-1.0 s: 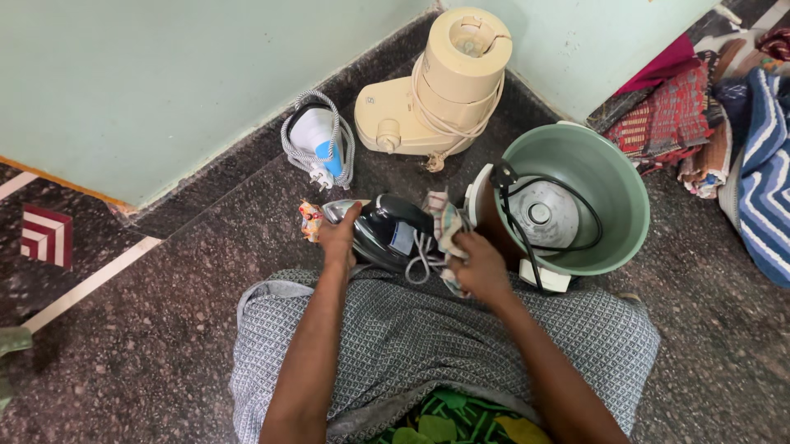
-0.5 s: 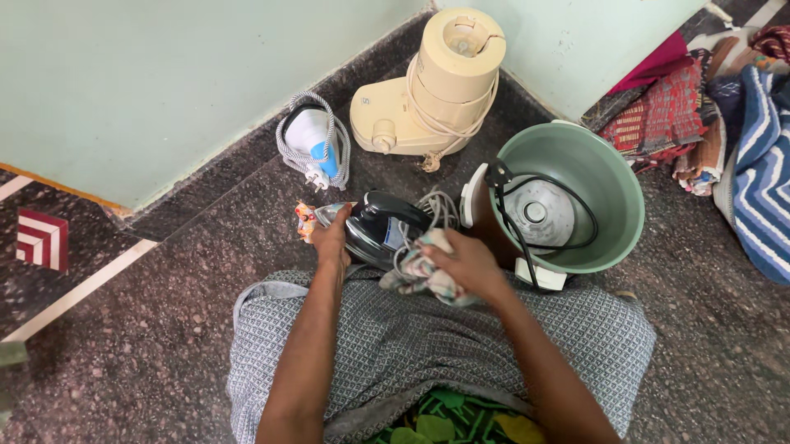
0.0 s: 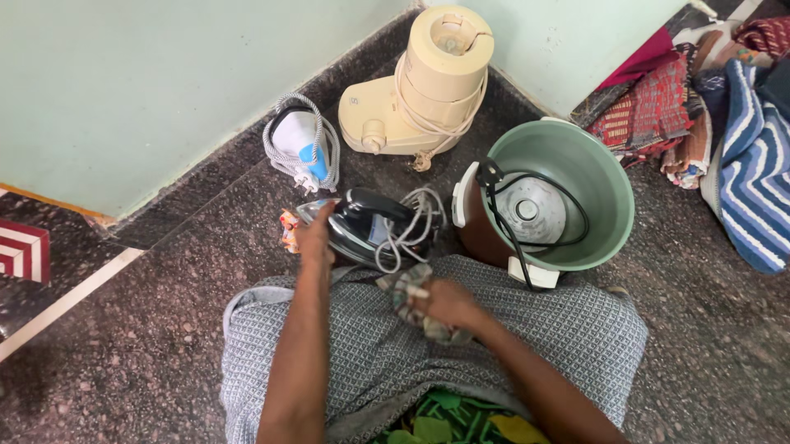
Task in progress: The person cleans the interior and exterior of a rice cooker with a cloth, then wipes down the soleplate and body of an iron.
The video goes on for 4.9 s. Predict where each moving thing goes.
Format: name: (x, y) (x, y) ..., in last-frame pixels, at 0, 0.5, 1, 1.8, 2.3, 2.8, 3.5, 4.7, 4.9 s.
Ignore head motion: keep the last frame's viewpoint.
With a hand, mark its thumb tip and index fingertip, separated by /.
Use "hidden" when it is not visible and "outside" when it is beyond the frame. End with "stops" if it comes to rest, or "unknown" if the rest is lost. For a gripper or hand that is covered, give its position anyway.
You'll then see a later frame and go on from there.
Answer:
checked cleaning cloth: (420, 302) (404, 273) (442, 282) (444, 272) (428, 339) (555, 290) (513, 316) (445, 267) (440, 257)
grey iron power cord: (413, 227) (404, 225) (421, 234) (409, 231) (403, 254) (432, 228) (395, 238) (408, 242) (408, 232)
right hand: (412, 308)/(416, 313) (400, 260)/(405, 221) (438, 258)/(443, 249) (433, 242)/(437, 211) (401, 309)/(405, 302) (595, 220)/(593, 232) (510, 262)/(492, 247) (433, 226)/(420, 217) (439, 199)/(424, 188)

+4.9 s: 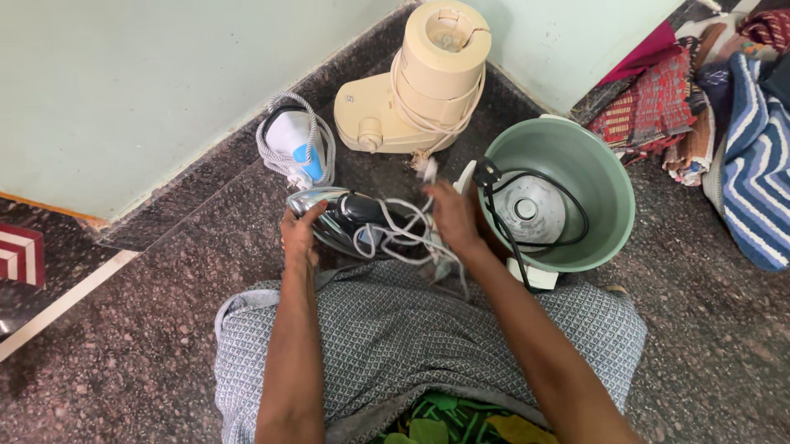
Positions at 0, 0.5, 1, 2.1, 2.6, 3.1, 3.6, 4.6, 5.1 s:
checked cleaning cloth: (441, 257) (435, 259) (423, 288) (432, 279) (437, 285) (447, 276) (463, 278) (452, 287) (441, 300)
grey iron power cord: (407, 232) (396, 237) (391, 236) (401, 237) (407, 242) (410, 228) (423, 235) (415, 240) (408, 238)
right hand: (439, 198)/(424, 187) (433, 226)/(420, 207) (406, 245)/(419, 231) (416, 244)/(410, 234) (430, 249)/(420, 239) (433, 226)/(438, 226) (468, 238)/(470, 230) (450, 252)/(441, 232) (428, 261)/(421, 254)

